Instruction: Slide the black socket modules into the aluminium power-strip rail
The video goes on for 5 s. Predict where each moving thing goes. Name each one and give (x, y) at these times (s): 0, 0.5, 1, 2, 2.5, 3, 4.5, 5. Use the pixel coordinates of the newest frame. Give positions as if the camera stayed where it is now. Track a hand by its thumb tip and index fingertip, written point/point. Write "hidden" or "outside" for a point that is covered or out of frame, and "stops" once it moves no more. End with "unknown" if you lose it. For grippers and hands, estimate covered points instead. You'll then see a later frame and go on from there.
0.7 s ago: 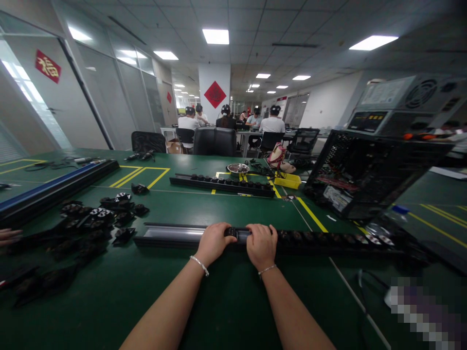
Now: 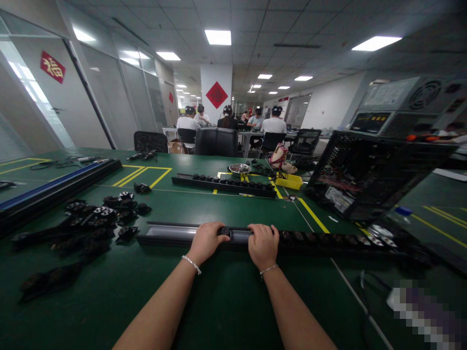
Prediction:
black socket module: (225, 232) (220, 232) (214, 232) (198, 231) (190, 230) (179, 231) (156, 230) (148, 230)
left hand: (227, 238)/(226, 227) (222, 238)/(221, 226) (217, 237)/(216, 226) (199, 235)/(198, 224) (190, 234)/(191, 224) (180, 233)/(182, 223) (154, 231)/(155, 222) (146, 232)/(149, 222)

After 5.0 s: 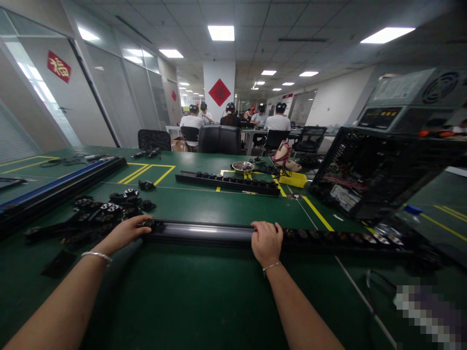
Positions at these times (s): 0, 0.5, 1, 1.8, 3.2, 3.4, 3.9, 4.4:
black socket module: (153, 226) (148, 226) (130, 226) (135, 227) stops
left hand: (151, 228)/(154, 218) (146, 227)/(147, 218) (127, 226)/(125, 219) (166, 226)/(169, 215) (230, 240)/(229, 225) (237, 239)/(235, 225) (245, 236)/(242, 228) (247, 236)/(244, 227)
right hand: (258, 232)/(251, 226) (258, 231)/(251, 227) (257, 231)/(251, 226) (258, 230)/(256, 224) (245, 231)/(244, 226) (245, 232)/(243, 226) (252, 231)/(245, 226) (255, 233)/(247, 227)

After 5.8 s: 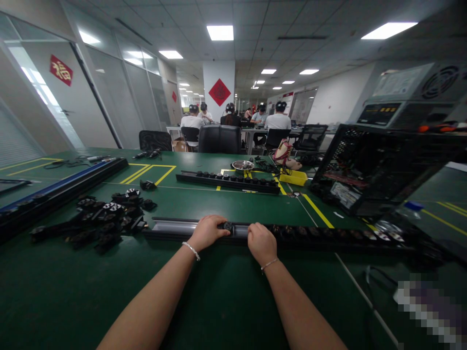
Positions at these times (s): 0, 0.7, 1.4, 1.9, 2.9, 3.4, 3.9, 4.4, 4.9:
black socket module: (228, 228) (219, 226) (211, 225) (205, 225) (190, 224) (183, 224) (179, 224) (173, 223) (167, 223)
left hand: (229, 233)/(230, 224) (220, 232)/(221, 222) (210, 231)/(212, 221) (203, 230)/(206, 221) (189, 229)/(191, 219) (182, 228)/(186, 218) (179, 228)/(183, 218) (172, 228)/(177, 216) (168, 227)/(171, 216)

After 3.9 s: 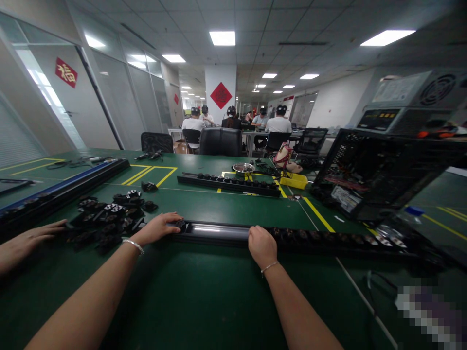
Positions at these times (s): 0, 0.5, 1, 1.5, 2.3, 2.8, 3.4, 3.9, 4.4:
black socket module: (180, 226) (174, 225) (168, 225) (162, 224) (152, 224) (147, 224) (136, 220) (123, 215) hidden
left hand: (180, 230)/(184, 220) (173, 230)/(178, 218) (169, 229)/(171, 218) unknown

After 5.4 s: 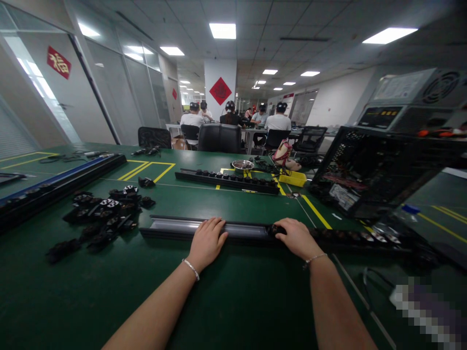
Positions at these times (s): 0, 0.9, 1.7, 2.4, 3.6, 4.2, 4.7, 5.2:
black socket module: (276, 230) (265, 229) (255, 228) (250, 228) (239, 227) (236, 226) (234, 226) (230, 226)
left hand: (227, 234)/(228, 222) (227, 233)/(226, 222) (231, 238)/(233, 232) (231, 237)/(232, 231) (237, 232)/(233, 221) (239, 231)/(237, 222) (237, 230)/(235, 222) (232, 229)/(230, 221)
right hand: (278, 234)/(274, 227) (267, 234)/(264, 227) (257, 233)/(255, 226) (253, 233)/(253, 228) (250, 233)/(245, 228) (249, 233)/(243, 228) (250, 234)/(246, 235) (247, 239)/(248, 239)

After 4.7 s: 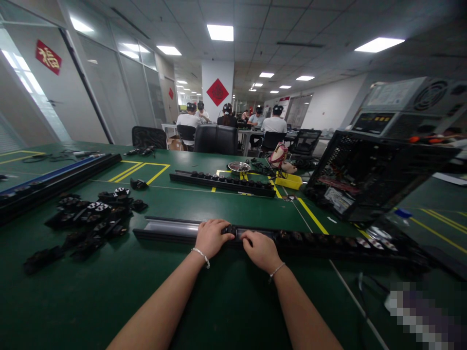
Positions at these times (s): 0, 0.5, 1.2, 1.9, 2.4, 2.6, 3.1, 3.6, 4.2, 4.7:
black socket module: (230, 230) (225, 230) (220, 230) (217, 229) (215, 229) (213, 229) (211, 228) (208, 228) (209, 228) (203, 228)
left hand: (232, 235)/(231, 226) (227, 234)/(225, 225) (221, 233)/(221, 223) (217, 233)/(217, 224) (213, 233)/(214, 224) (212, 232)/(213, 224) (209, 232)/(211, 223) (208, 232)/(209, 223) (208, 233)/(208, 222) (203, 232)/(204, 222)

